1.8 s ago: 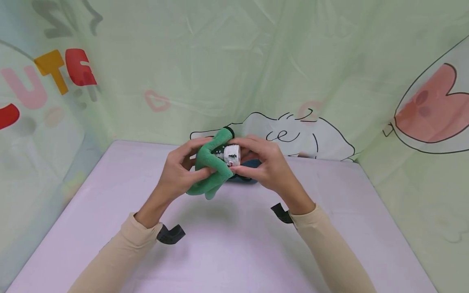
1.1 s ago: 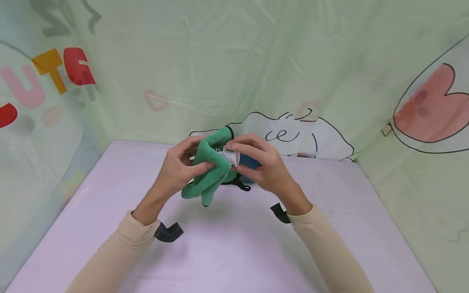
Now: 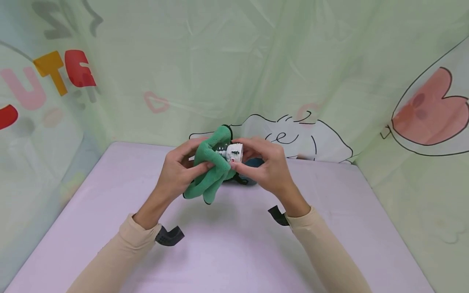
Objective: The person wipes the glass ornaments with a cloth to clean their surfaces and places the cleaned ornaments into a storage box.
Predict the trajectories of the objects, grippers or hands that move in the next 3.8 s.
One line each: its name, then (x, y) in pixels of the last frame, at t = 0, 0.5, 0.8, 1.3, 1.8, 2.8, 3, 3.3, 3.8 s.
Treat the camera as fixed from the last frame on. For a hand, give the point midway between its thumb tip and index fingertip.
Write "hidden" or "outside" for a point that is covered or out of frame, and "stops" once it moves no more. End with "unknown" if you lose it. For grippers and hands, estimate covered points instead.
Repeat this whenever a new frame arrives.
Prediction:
right hand: (243, 155) (242, 155) (240, 157) (239, 161) (239, 164) (241, 159) (240, 159) (238, 160) (237, 163)

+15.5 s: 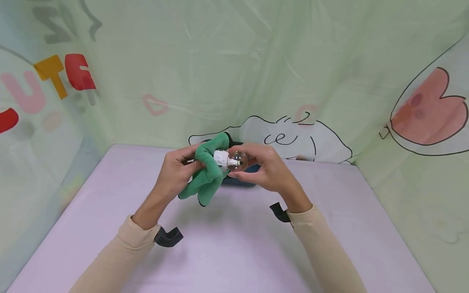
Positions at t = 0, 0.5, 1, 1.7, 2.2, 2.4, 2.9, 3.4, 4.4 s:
green cleaning cloth: (207, 170) (205, 169) (206, 168) (212, 170) (212, 173) (210, 173) (203, 175) (198, 183) (177, 193)
glass snow globe with white base: (232, 160) (230, 167) (229, 156) (233, 145) (231, 146) (231, 147) (236, 148) (239, 150) (241, 153)
left hand: (220, 155) (218, 151) (218, 154) (223, 157) (224, 157) (223, 156) (220, 158) (214, 166) (193, 176)
right hand: (240, 165) (238, 171) (238, 159) (243, 145) (243, 146) (244, 149) (248, 147) (248, 148) (250, 150)

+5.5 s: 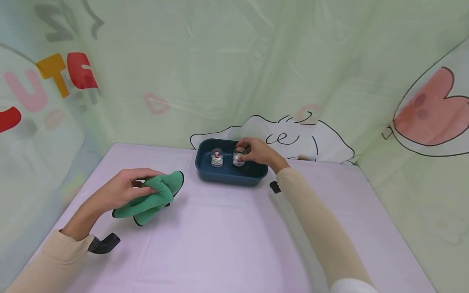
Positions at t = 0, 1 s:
green cleaning cloth: (152, 198) (146, 209)
left hand: (172, 183) (167, 199)

